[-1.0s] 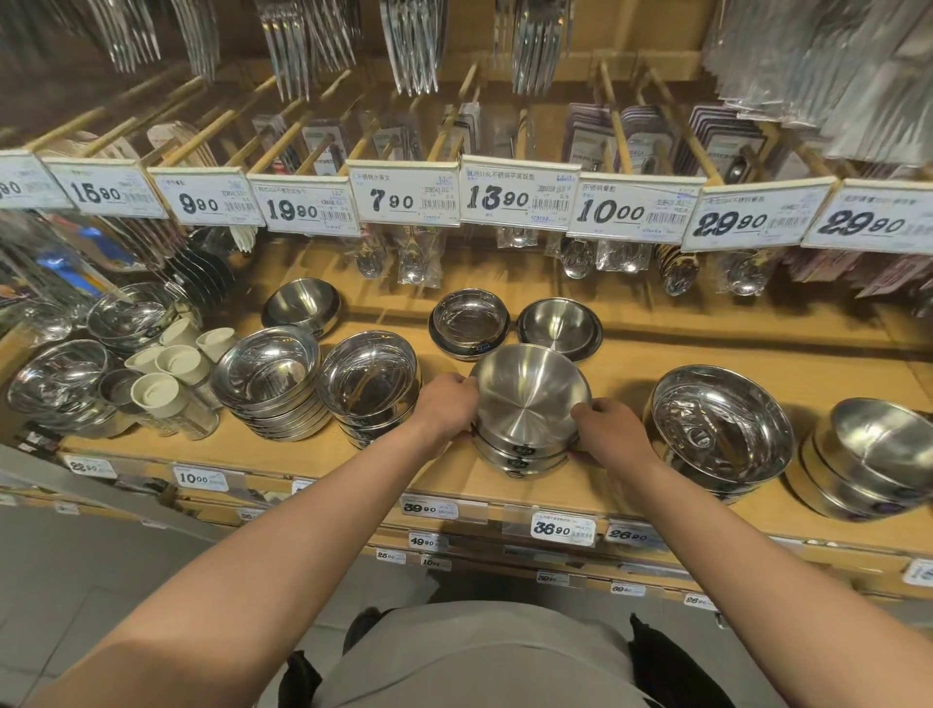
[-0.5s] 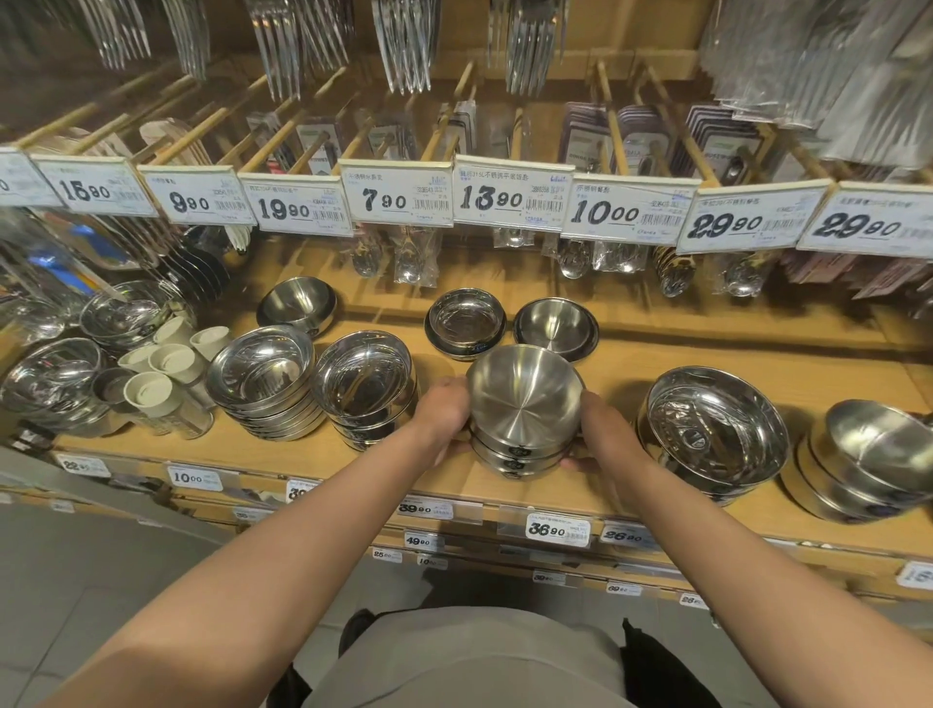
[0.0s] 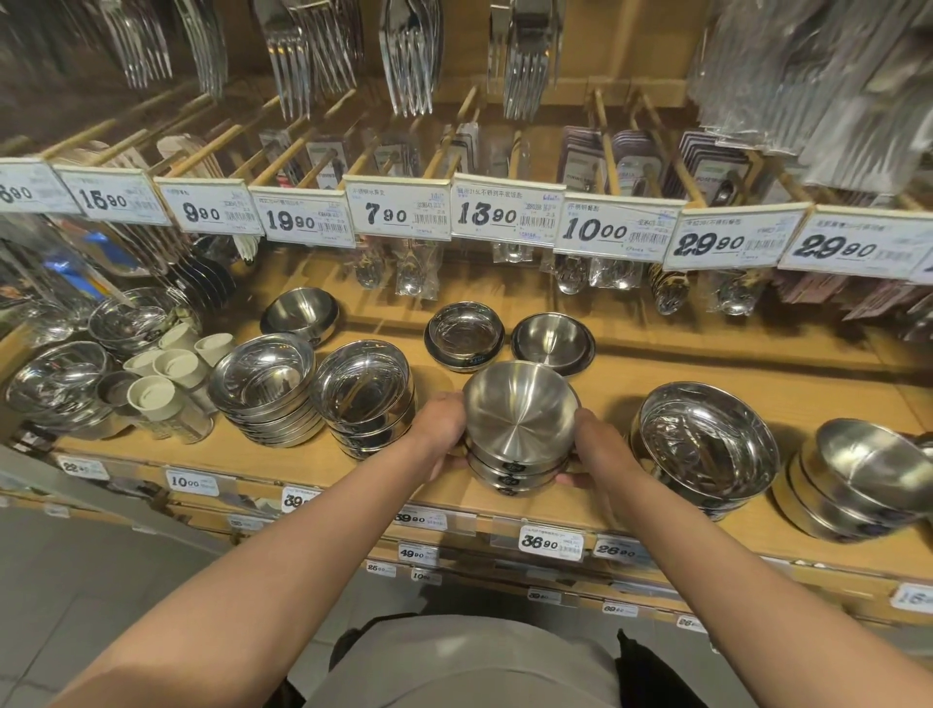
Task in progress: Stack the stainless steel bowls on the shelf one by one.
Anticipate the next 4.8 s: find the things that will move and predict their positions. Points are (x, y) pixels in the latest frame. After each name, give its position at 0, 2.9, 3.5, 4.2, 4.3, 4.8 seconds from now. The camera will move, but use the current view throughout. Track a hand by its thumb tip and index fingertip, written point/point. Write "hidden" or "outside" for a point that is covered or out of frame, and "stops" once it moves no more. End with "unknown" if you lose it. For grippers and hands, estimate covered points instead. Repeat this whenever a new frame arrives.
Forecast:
wide brushed steel bowl: (520, 415) (516, 434) stops
polished steel bowl with 316L sticker: (465, 333) (485, 317) (612, 356) (689, 395) (705, 397) (827, 407)
small brushed steel bowl: (551, 340) (607, 318) (800, 407) (908, 501) outside outside
left hand: (465, 403)/(483, 413) (445, 298)/(447, 304) (561, 316)/(567, 328) (637, 356)/(649, 364) (655, 356)/(668, 364) (792, 373)/(808, 382)
right hand: (580, 416)/(555, 425) (647, 318)/(642, 314) (869, 427)/(843, 407) outside outside outside

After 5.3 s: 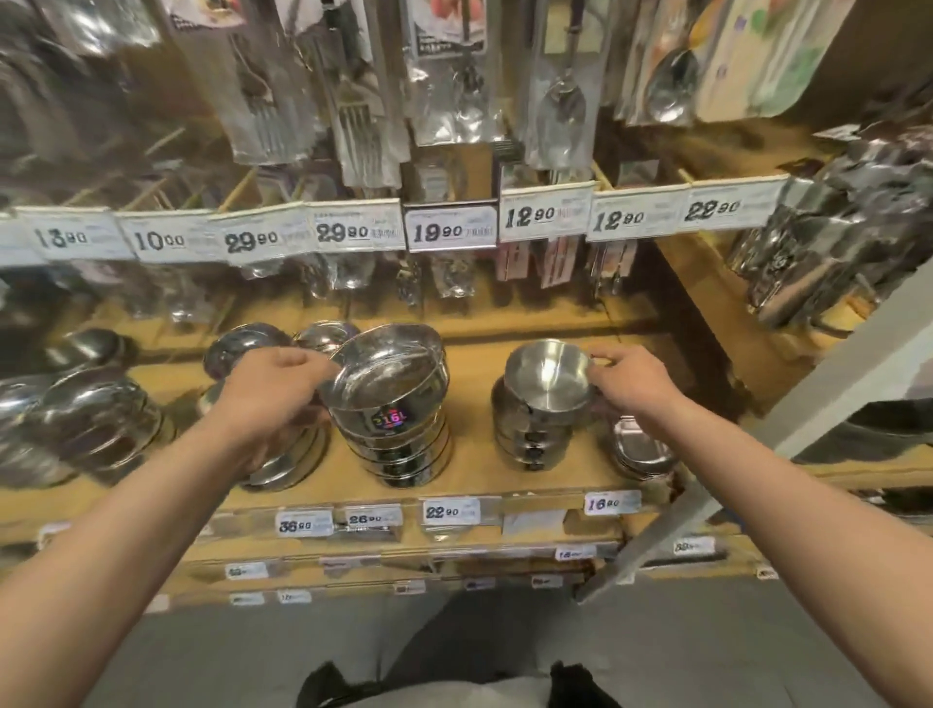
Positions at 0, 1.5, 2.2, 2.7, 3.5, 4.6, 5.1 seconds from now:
polished steel bowl with 316L sticker: (386, 380) (394, 375) (396, 376) (381, 372) (384, 389) (373, 376) (159, 391)
small brushed steel bowl: (551, 381) (532, 388) (534, 391) (542, 390) stops
left hand: (338, 373)/(348, 386) (345, 363)/(356, 370) (348, 366)/(358, 372) (326, 363)/(336, 372) (339, 371)/(344, 387) (314, 371)/(329, 369) (91, 387)/(103, 378)
right hand: (586, 365)/(574, 356) (554, 361)/(555, 361) (559, 403)/(561, 401) (559, 352)/(580, 372) (417, 389)/(416, 375) (408, 372)/(399, 369) (192, 371)/(183, 362)

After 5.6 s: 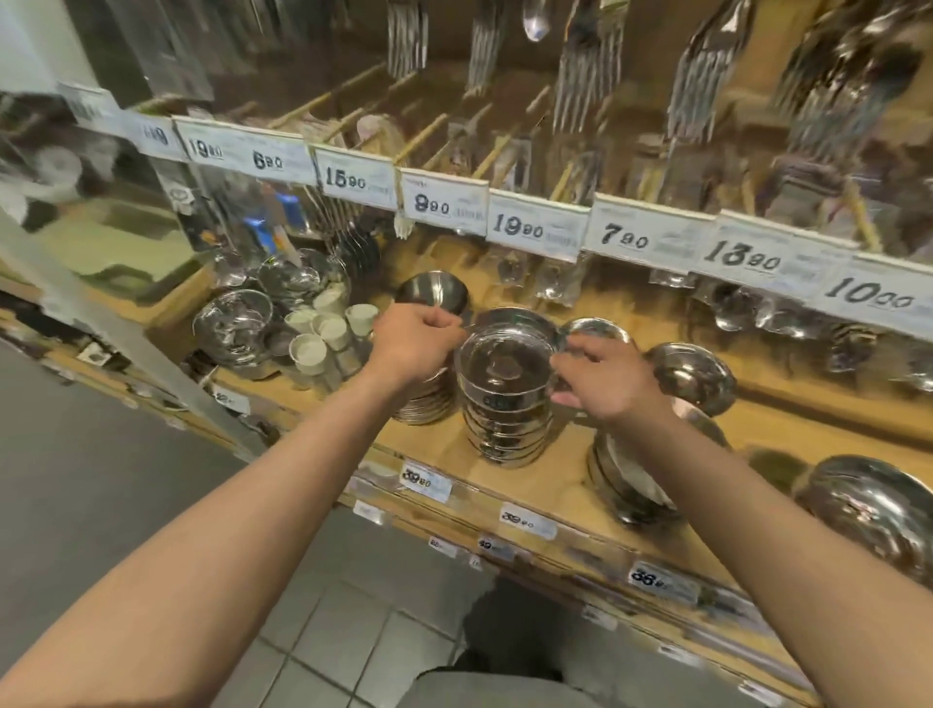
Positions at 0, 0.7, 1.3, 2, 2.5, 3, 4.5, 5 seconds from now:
left hand: (461, 337)/(465, 339) (474, 341)/(478, 345) (474, 337)/(476, 344) (464, 327)/(486, 362) (466, 334)/(503, 375) (431, 320)/(443, 344) (425, 288)/(419, 293) unknown
right hand: (552, 353)/(559, 336) (556, 367)/(555, 354) (559, 371)/(543, 369) (572, 360)/(542, 367) (563, 364)/(532, 370) (603, 380)/(575, 394) (641, 339)/(636, 326) (664, 359)/(656, 360)

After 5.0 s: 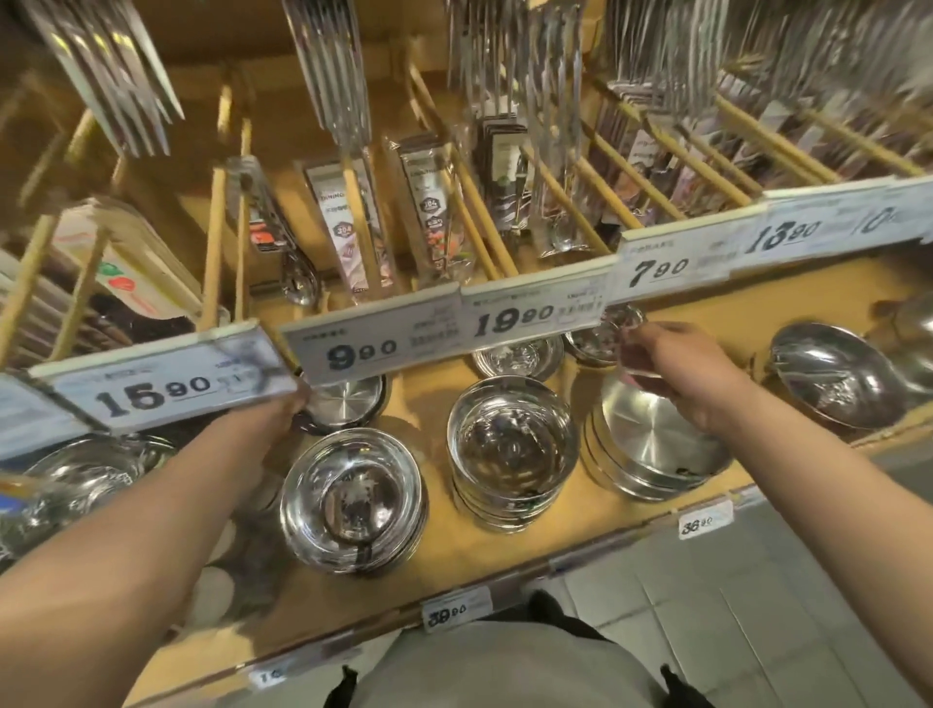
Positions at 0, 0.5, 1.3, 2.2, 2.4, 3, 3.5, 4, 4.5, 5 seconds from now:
small brushed steel bowl: (322, 393) (332, 380) (372, 468) outside outside outside outside outside stops
right hand: (627, 337)/(616, 340) (599, 331)/(585, 339) (648, 362)/(635, 371) outside outside outside outside outside outside outside

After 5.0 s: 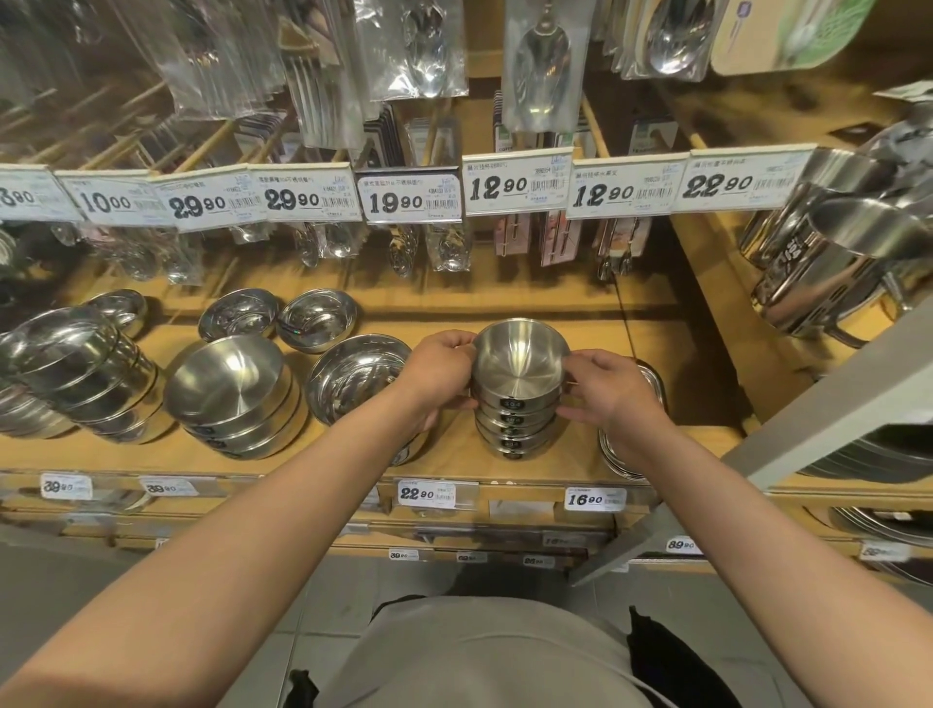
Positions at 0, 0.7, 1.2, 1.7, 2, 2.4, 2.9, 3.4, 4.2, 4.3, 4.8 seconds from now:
small brushed steel bowl: (520, 362) (516, 358) (513, 357) (512, 356) (515, 354) (516, 354) (517, 354) (525, 348) (560, 339) stops
left hand: (467, 349)/(489, 352) (466, 346)/(490, 362) (453, 342)/(478, 370) (464, 347)/(495, 371) (469, 347)/(496, 370) (473, 346)/(501, 374) (474, 345)/(494, 375) (474, 366)/(493, 374) outside/(11, 432) outside outside
right hand: (563, 359)/(554, 364) (570, 354)/(555, 369) (573, 360)/(562, 374) (572, 370)/(552, 384) (570, 362)/(553, 379) (568, 361)/(554, 370) (568, 360)/(551, 368) (570, 355)/(555, 367) (351, 403)/(340, 415) (263, 416)/(249, 428) (74, 349)/(45, 367)

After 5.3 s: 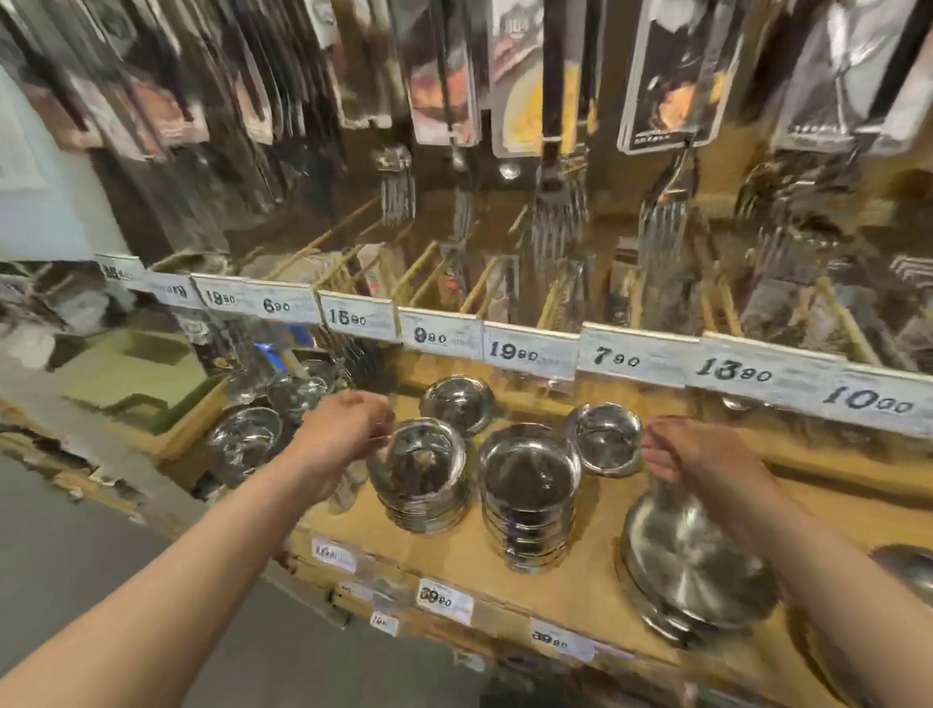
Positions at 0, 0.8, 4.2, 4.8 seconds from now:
small shiny steel dish: (456, 404) (457, 413) hidden (649, 437)
small shiny steel dish: (695, 466) (682, 478) hidden (636, 459)
left hand: (385, 414)/(393, 420) (433, 396)/(428, 403) unknown
right hand: (645, 422)/(638, 436) (623, 421)/(620, 421) unknown

